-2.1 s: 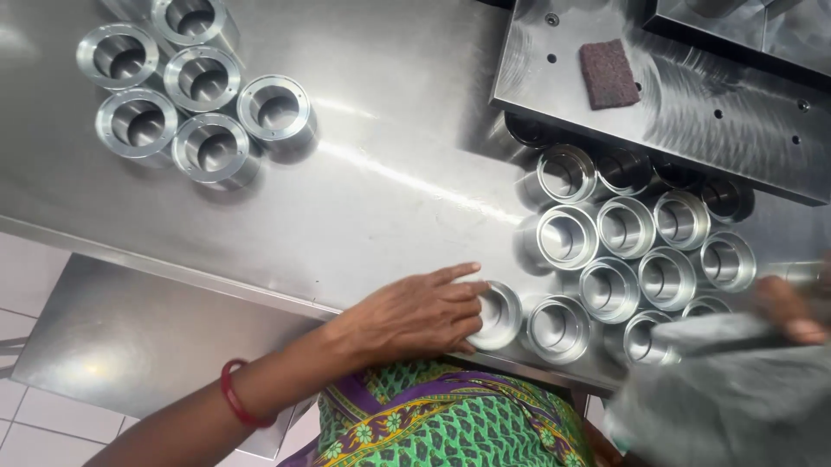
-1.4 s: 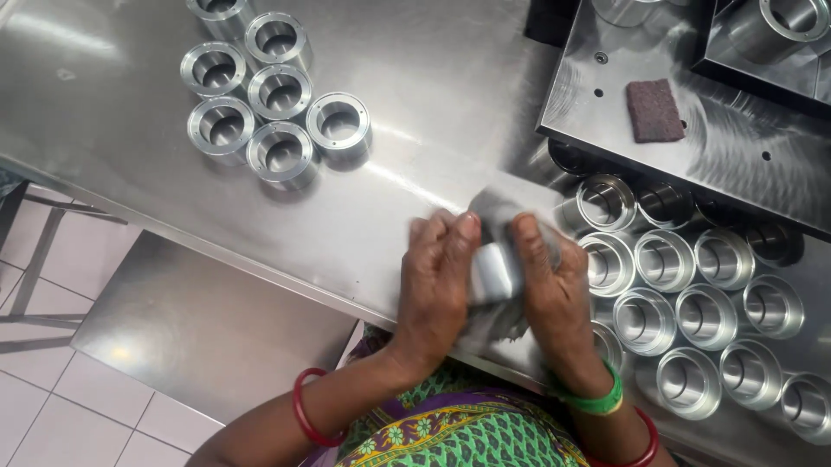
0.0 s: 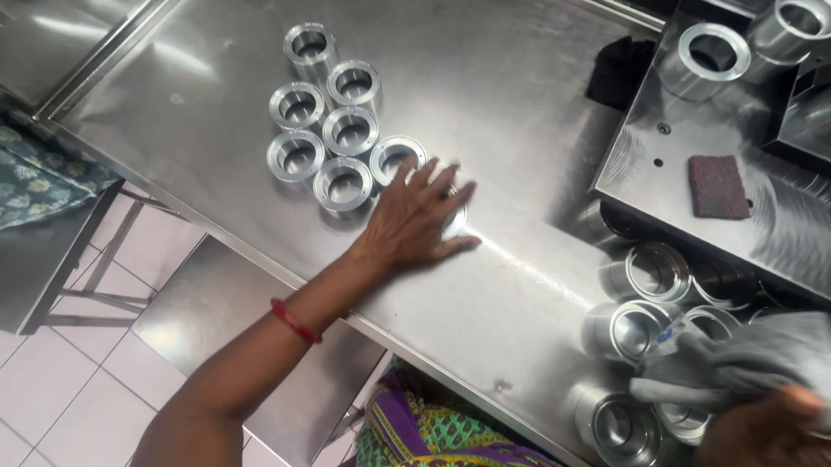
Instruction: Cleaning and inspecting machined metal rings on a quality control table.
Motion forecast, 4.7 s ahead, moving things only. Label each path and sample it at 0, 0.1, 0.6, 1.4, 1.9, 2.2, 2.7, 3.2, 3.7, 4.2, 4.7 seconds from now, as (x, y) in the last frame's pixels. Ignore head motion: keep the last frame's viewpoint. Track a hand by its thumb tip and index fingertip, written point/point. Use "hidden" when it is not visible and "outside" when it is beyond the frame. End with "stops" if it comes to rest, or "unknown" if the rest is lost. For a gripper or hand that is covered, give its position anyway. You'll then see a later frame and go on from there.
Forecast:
grey cloth: (740, 363) (721, 363) (728, 355) outside outside outside (584, 371) (552, 345) (481, 324) (516, 388) (520, 405)
metal ring: (444, 211) (443, 191) (389, 70) hidden hidden hidden (301, 60) stops
metal ring: (353, 84) (353, 84) (344, 37) hidden hidden hidden (245, 21) stops
metal ring: (297, 106) (297, 106) (229, 65) hidden hidden hidden (151, 85) stops
metal ring: (349, 131) (349, 131) (283, 83) hidden hidden hidden (204, 100) stops
metal ring: (296, 156) (296, 156) (237, 136) hidden hidden hidden (203, 173) stops
metal ring: (343, 184) (343, 184) (298, 135) hidden hidden hidden (241, 131) stops
metal ring: (396, 161) (389, 155) (337, 87) hidden hidden hidden (255, 79) stops
metal ring: (309, 45) (309, 45) (291, 14) hidden hidden hidden (217, 56) stops
metal ring: hidden hidden hidden hidden hidden (583, 219) (429, 213) (380, 213) (495, 292) (527, 365) (539, 351)
metal ring: hidden hidden hidden (671, 295) (597, 287) (546, 281) (448, 271) stops
metal ring: (640, 331) (640, 331) (640, 331) (640, 331) (640, 331) (577, 350) (442, 336) stops
metal ring: (710, 327) (710, 327) (710, 327) (710, 327) (702, 367) (647, 329) (513, 268) stops
metal ring: (720, 302) (720, 302) (720, 302) (720, 302) (668, 281) (639, 269) (499, 211) stops
metal ring: (690, 429) (690, 429) (690, 429) (690, 429) (690, 429) (637, 394) (513, 337) stops
metal ring: (623, 428) (623, 428) (623, 428) (623, 428) (623, 428) (591, 449) (492, 409) (491, 400) stops
metal ring: outside outside outside outside outside outside (568, 412) hidden hidden hidden hidden
metal ring: (783, 366) (783, 366) (783, 366) (783, 366) (763, 348) (706, 300) (558, 232) stops
left hand: (475, 244)/(471, 192) (479, 216)/(466, 163) (421, 97)/(403, 61) (648, 383)/(658, 347) (681, 363)/(723, 323) (618, 310)/(668, 278) (392, 231)/(419, 184) (388, 203)/(387, 204) (444, 240)/(467, 263) (486, 274)/(506, 283) (489, 248)/(538, 278)
right hand: (681, 375)/(689, 346) (703, 364)/(707, 338) (705, 334)/(710, 327) outside outside/(693, 451) (634, 449)/(643, 408) (583, 359)/(558, 327) (546, 302)/(541, 284) (483, 353)/(473, 335) (546, 295)/(528, 326) (622, 315)/(547, 324)

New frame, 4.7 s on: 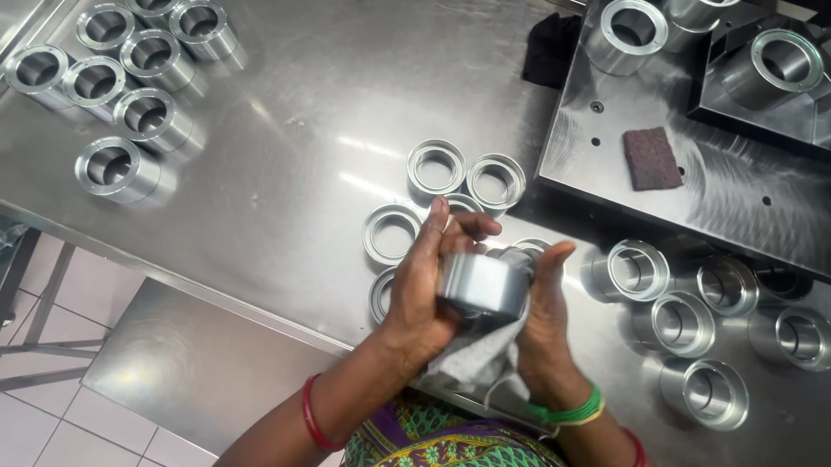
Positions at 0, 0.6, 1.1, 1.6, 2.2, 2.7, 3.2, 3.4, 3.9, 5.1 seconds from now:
grey cloth: (483, 353) (514, 280) (586, 313) (564, 312) (459, 305) (500, 343) (466, 367) (487, 310) (607, 312) (463, 255)
metal ring: (483, 285) (499, 317) (298, 198) (224, 97) stops
metal ring: (392, 235) (392, 235) (392, 235) (368, 238) (444, 272) (482, 352) (449, 289) (440, 271) (282, 185) (232, 132)
metal ring: (390, 297) (390, 297) (390, 297) (390, 297) (390, 297) (390, 297) (390, 297) (390, 297) (390, 297) (426, 295)
left hand: (434, 206)/(485, 228) (474, 277)/(495, 241) (349, 214)/(315, 190) (389, 277)/(380, 255) (395, 222)/(415, 245) (443, 252)/(472, 277) (417, 223)/(466, 248) (405, 245)/(449, 246) (319, 219)/(297, 167) (402, 252)/(426, 264)
right hand: (564, 249)/(500, 273) (496, 290)/(510, 255) (603, 256)/(604, 254) (572, 257)/(576, 253) (446, 332)/(447, 297) (513, 269)/(487, 302) (541, 255)/(477, 277) (505, 271)/(485, 282) (679, 275)/(653, 298) (449, 302)/(448, 275)

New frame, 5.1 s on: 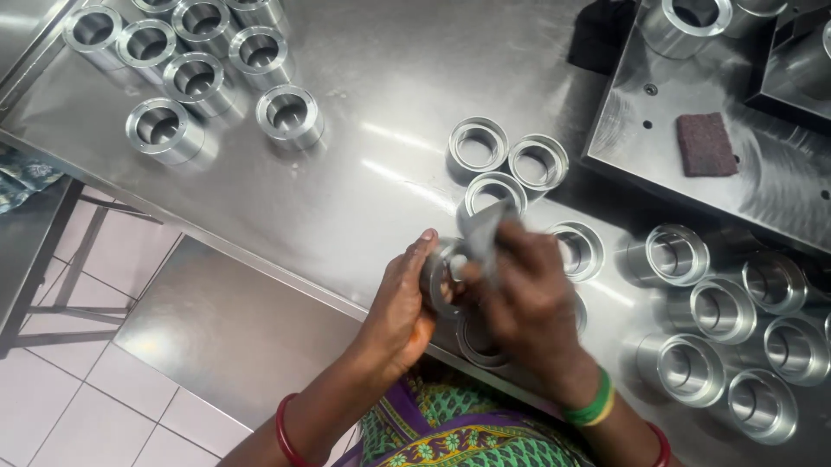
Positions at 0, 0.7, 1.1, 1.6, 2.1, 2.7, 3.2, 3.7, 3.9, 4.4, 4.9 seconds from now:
grey cloth: (486, 240) (488, 363) (528, 322) (630, 315) (527, 243) (533, 279) (521, 349) (524, 313) (629, 306) (588, 309) (502, 291)
metal ring: (448, 278) (491, 293) (483, 300) (320, 132) stops
metal ring: (495, 198) (495, 198) (495, 198) (495, 198) (448, 237) (501, 293) (543, 335) (476, 297) (374, 240) (323, 193) (323, 193)
metal ring: (478, 145) (478, 145) (478, 145) (478, 145) (478, 145) (478, 145) (478, 145) (478, 145) (478, 145) (472, 156) (481, 245)
left hand: (423, 236)/(447, 249) (452, 222)/(498, 243) (459, 261)/(477, 252) (400, 204)/(409, 195) (447, 216)/(449, 221) (460, 245)/(479, 275) (492, 242)/(518, 261) (453, 247)/(469, 237) (425, 252)/(395, 207) (482, 200)/(477, 176) (436, 203)/(452, 227)
right hand: (470, 288)/(470, 260) (552, 252)/(502, 284) (515, 320)/(537, 286) (716, 266)/(681, 303) (521, 273)/(527, 245) (528, 269)/(519, 260) (569, 259)/(521, 288) (504, 313)/(540, 284) (684, 277)/(678, 275) (611, 262)/(626, 246) (488, 313)/(492, 281)

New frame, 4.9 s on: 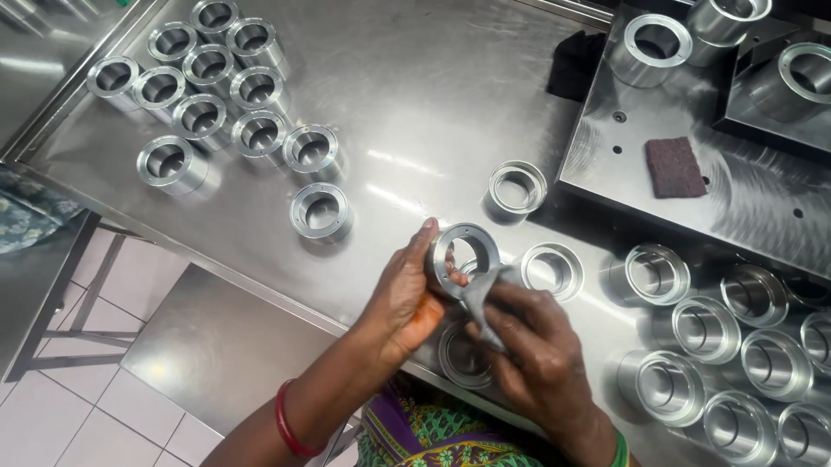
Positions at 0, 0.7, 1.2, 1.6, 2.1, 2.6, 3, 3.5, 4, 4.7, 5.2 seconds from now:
grey cloth: (491, 305) (508, 372) (493, 383) (608, 331) (640, 345) (495, 288) (477, 270) (503, 381) (519, 378) (629, 344) (619, 362)
metal ring: (200, 117) (200, 117) (200, 117) (200, 117) (200, 117) (200, 117) (200, 117) (200, 117) (200, 117) (200, 117) (168, 118)
metal ring: (258, 135) (258, 135) (258, 135) (258, 135) (258, 135) (258, 135) (258, 135) (258, 135) (258, 135) (258, 135) (226, 115)
metal ring: (310, 148) (310, 148) (310, 148) (310, 148) (310, 148) (310, 148) (310, 148) (310, 148) (310, 148) (310, 148) (285, 110)
metal ring: (319, 211) (319, 211) (319, 211) (319, 211) (319, 211) (319, 211) (319, 211) (319, 211) (319, 211) (288, 204) (249, 148)
metal ring: (464, 261) (503, 318) (493, 295) (421, 238) (356, 169) (356, 169) (356, 169) (356, 169) (356, 169) (356, 169) (338, 100)
metal ring: (478, 283) (478, 283) (478, 283) (478, 283) (491, 287) (444, 288) (441, 303) (482, 339) (526, 314) (344, 232) (315, 154)
left hand: (429, 221)/(445, 244) (482, 249)/(508, 262) (447, 245)/(494, 253) (453, 256)/(431, 208) (451, 294)/(468, 287) (411, 241)/(426, 265) (430, 265)/(459, 276) (473, 270)/(503, 277) (458, 257)/(498, 265) (391, 251)/(374, 210) (356, 172)/(345, 130)
right hand: (477, 327)/(480, 295) (543, 262)/(521, 298) (561, 273)/(514, 285) (667, 277)/(652, 291) (713, 298)/(690, 305) (488, 316)/(491, 282) (461, 300)/(471, 269) (540, 284)/(509, 303) (583, 284)/(524, 300) (699, 299)/(653, 311) (688, 294)/(662, 313)

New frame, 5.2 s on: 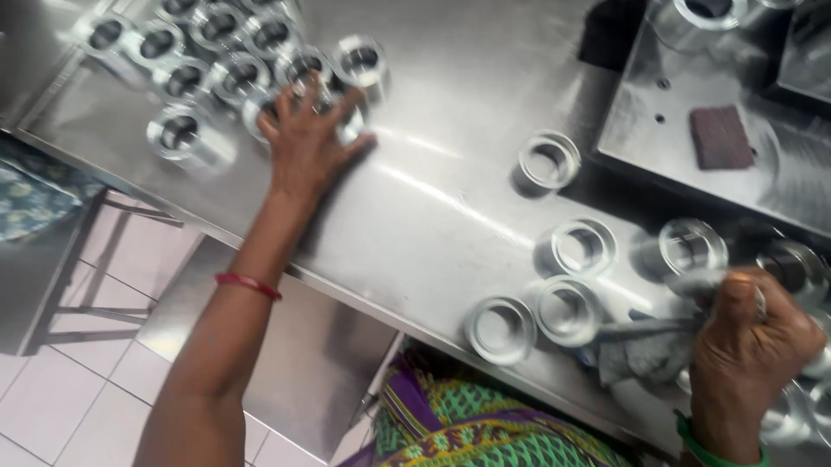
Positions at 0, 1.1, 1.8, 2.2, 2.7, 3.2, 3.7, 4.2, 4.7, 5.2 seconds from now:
grey cloth: (656, 340) (518, 303) (551, 369) (555, 389) (637, 373) (686, 351) (592, 310) (628, 319) (565, 382) (570, 350)
metal ring: (182, 80) (200, 81) stops
metal ring: (266, 114) (286, 103) stops
metal ring: (360, 60) (371, 43) stops
metal ring: (336, 119) (344, 102) stops
metal ring: (501, 330) (541, 297) (570, 336) (577, 314) (481, 266) (320, 153) stops
metal ring: (566, 310) (566, 310) (566, 310) (566, 310) (566, 310) (580, 302) (551, 300) (573, 316) (588, 338) (559, 290)
left hand: (376, 141)/(364, 95) (483, 244)/(507, 262) (533, 250)/(558, 263) (507, 237)/(553, 253) (503, 259)/(484, 229) (546, 328)/(552, 294) (539, 255)/(548, 281) (536, 264)/(555, 285) (579, 270)/(582, 277) (507, 249)/(550, 251)
right hand: (741, 270)/(706, 290) (506, 343)/(514, 307) (576, 271)/(558, 306) (649, 264)/(555, 280) (722, 321)/(689, 322) (734, 302)/(733, 301) (582, 321)/(590, 294) (604, 297)/(613, 280) (608, 280)/(566, 309) (579, 299)/(569, 295)

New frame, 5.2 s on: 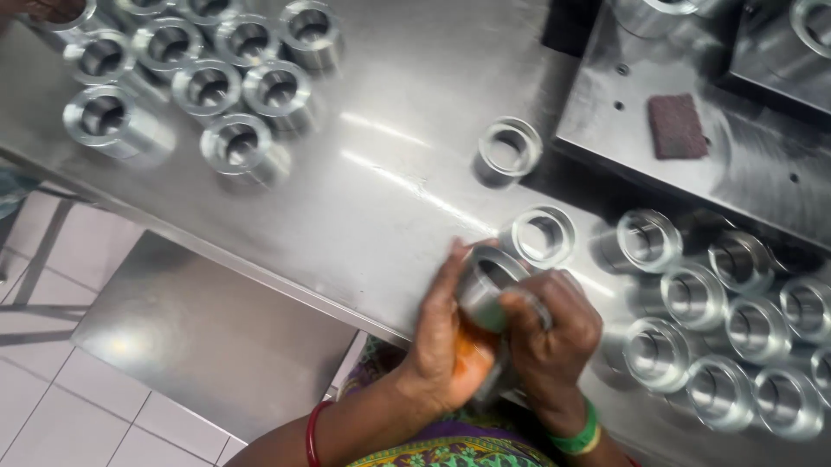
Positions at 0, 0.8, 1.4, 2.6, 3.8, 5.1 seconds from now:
grey cloth: (509, 344) (542, 314) (575, 334) (493, 382) (522, 317) (524, 337)
metal ring: (101, 115) (93, 110) (57, 119) (57, 119) (57, 119) hidden
metal ring: (238, 145) (168, 132) (134, 126) (134, 126) (134, 126) hidden
metal ring: (493, 285) (251, 133) (203, 122) stops
metal ring: (541, 236) (541, 236) (534, 238) (501, 342) (463, 291) (280, 130)
metal ring: (509, 148) (509, 148) (509, 148) (509, 148) (509, 148) (479, 222)
left hand: (448, 245)/(490, 246) (297, 157)/(264, 120) (541, 273)/(531, 247) (460, 253)/(503, 271) (488, 300)/(458, 237) (498, 234)/(485, 230)
right hand: (515, 293)/(509, 288) (604, 259)/(588, 271) (616, 288)/(615, 271) (546, 268)/(506, 307) (512, 299)/(537, 255) (537, 281)/(549, 257)

